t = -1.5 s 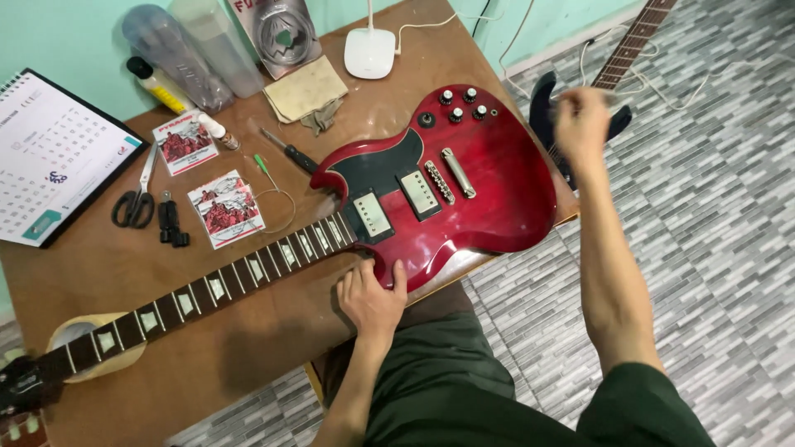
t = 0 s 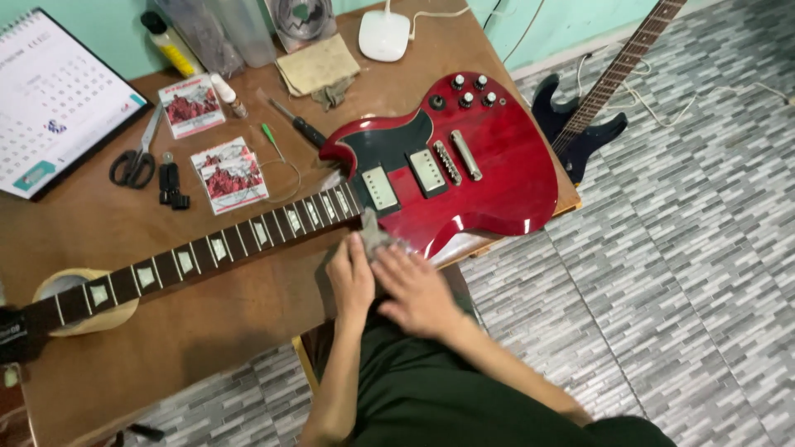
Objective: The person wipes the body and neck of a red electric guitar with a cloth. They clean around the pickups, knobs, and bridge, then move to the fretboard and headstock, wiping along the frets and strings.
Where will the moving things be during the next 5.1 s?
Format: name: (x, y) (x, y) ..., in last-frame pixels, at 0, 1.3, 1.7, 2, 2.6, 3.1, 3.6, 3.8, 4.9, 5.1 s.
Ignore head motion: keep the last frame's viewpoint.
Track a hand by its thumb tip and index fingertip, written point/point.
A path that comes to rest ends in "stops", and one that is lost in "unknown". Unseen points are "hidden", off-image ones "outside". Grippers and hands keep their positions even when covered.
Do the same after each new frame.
gray cleaning cloth: (375, 236) (359, 256) (417, 238) (366, 251) (377, 239) (547, 190) (492, 198) (443, 214) (379, 168) (350, 162)
left hand: (355, 238)/(366, 240) (323, 247)/(343, 245) (301, 255)/(317, 254) (320, 261)/(325, 255) (369, 239)/(370, 247) (369, 239)/(369, 265) stops
right hand: (376, 311)/(371, 264) (371, 277)/(365, 256) (424, 263)/(426, 227) (345, 285)/(330, 260) (381, 273)/(382, 233) (550, 199)/(578, 188) (493, 203)/(520, 184) (441, 219)/(465, 185) (379, 130)/(404, 105) (340, 130)/(356, 107)

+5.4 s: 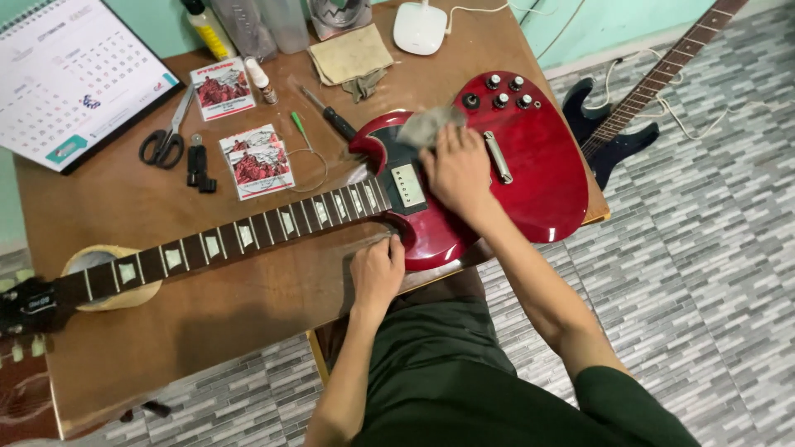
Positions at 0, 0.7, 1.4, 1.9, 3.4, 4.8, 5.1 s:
gray cleaning cloth: (429, 128) (389, 145) (390, 135) (452, 122) (480, 163) (467, 82) (517, 73)
right hand: (420, 150)/(438, 128) (396, 179)/(395, 152) (367, 160)/(400, 122) (437, 160)/(462, 129) (483, 176)/(500, 156) (469, 76)/(477, 73) (534, 67)/(523, 69)

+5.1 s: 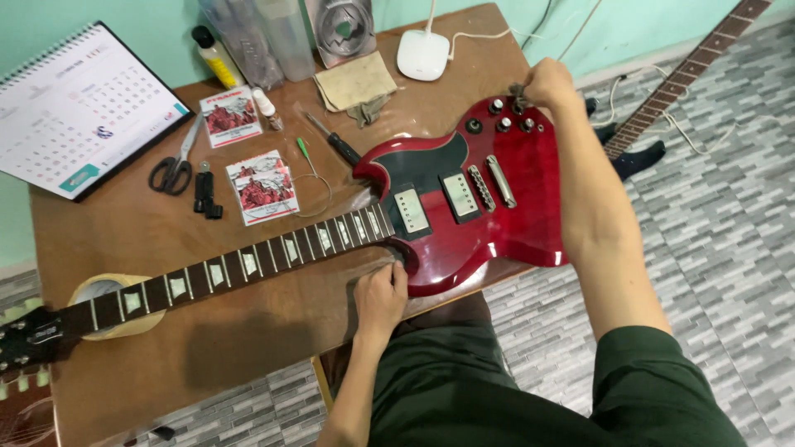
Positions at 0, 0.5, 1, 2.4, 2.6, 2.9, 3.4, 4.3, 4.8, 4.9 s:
gray cleaning cloth: (519, 96) (550, 177) (504, 178) (495, 233) (465, 164) (491, 195) (461, 173) (472, 194) (471, 189) (468, 181)
right hand: (536, 90)/(525, 91) (564, 187)/(557, 177) (517, 191)/(507, 182) (509, 246)/(498, 242) (489, 170)/(482, 164) (502, 217)/(498, 213) (471, 180)/(468, 171) (485, 205)/(479, 210) (486, 205)/(475, 204) (479, 192)/(469, 190)

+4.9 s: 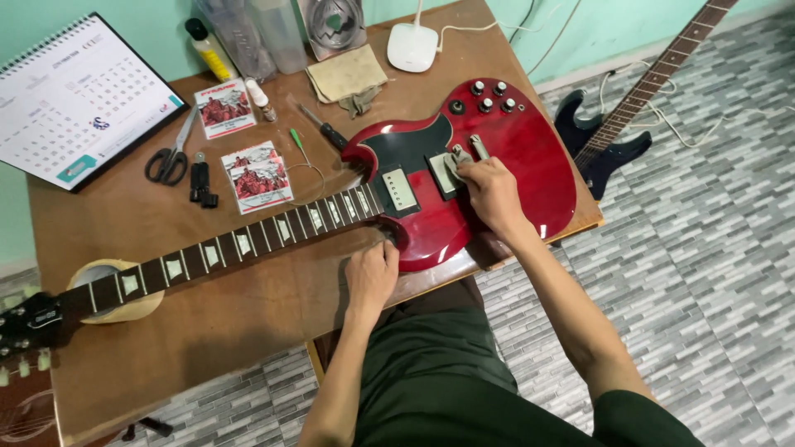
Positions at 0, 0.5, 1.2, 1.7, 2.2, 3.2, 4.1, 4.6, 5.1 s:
gray cleaning cloth: (457, 165) (451, 143) (445, 223) (426, 201) (435, 129) (381, 250) (436, 232) (457, 192) (446, 221)
left hand: (388, 242)/(388, 267) (386, 244)/(386, 270) (388, 249)/(386, 277) (388, 249)/(388, 272) (386, 251)/(387, 276) (358, 248)/(373, 231) (382, 256)/(391, 252) stops
right hand: (467, 176)/(458, 174) (455, 138)/(446, 135) (457, 224)/(441, 220) (436, 214)/(419, 205) (437, 128)/(443, 132) (393, 259)/(382, 256) (445, 240)/(433, 226) (467, 195)/(458, 190) (453, 223)/(443, 218)

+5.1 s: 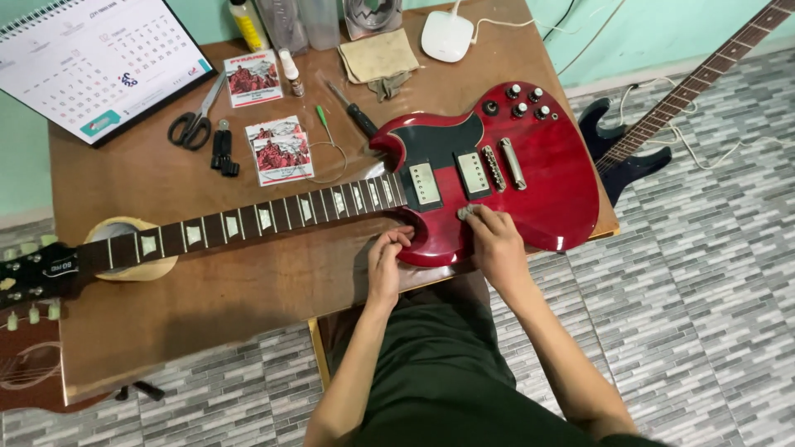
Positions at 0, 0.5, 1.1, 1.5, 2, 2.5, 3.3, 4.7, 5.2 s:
gray cleaning cloth: (467, 214) (420, 210) (397, 199) (364, 179) (294, 209) (173, 253) (279, 287) (305, 203) (304, 203)
roll of beige masking tape: (130, 248) (130, 248) (130, 248) (130, 248) (130, 248) (130, 248) (130, 248) (83, 289) (85, 289)
left hand: (399, 243)/(407, 245) (400, 242)/(409, 245) (385, 237)/(374, 219) (290, 241)/(323, 216) (244, 245)/(275, 222) (193, 283)/(206, 257) (275, 297)/(241, 271) (125, 282)/(63, 299) (125, 278)/(57, 296)
right hand: (474, 217)/(465, 210) (422, 219)/(418, 218) (403, 193)/(404, 191) (367, 203)/(370, 202) (303, 209)/(295, 199) (154, 223)/(164, 219) (274, 273)/(273, 270) (313, 228)/(310, 187) (315, 232)/(310, 188)

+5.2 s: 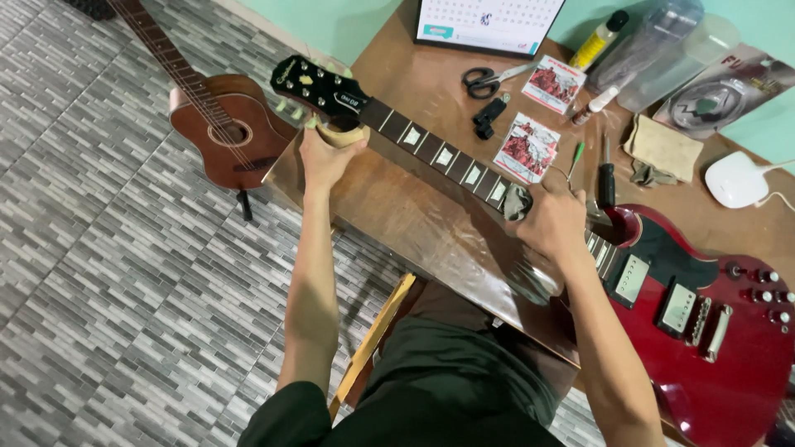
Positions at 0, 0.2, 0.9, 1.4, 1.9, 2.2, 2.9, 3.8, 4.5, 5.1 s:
gray cleaning cloth: (517, 202) (518, 201) (498, 258) (489, 273) (494, 286) (563, 271) (444, 146) (510, 183) (444, 140) (368, 125)
red electric guitar: (631, 278) (634, 279) (634, 279) (634, 279) (634, 279) (634, 279) (616, 269) stops
left hand: (370, 143)/(321, 115) (369, 149)/(318, 122) (512, 265)/(510, 235) (491, 254)/(487, 247) (482, 247)/(501, 240) (547, 218)/(565, 207) (409, 159)/(423, 149) (498, 183)/(488, 192) (410, 149)/(421, 143) (313, 108)/(324, 95)
right hand: (503, 229)/(530, 196) (495, 225)/(532, 189) (496, 274)/(510, 246) (527, 269)/(548, 263) (532, 288)/(551, 276) (628, 256)/(631, 247) (604, 245)/(604, 248) stops

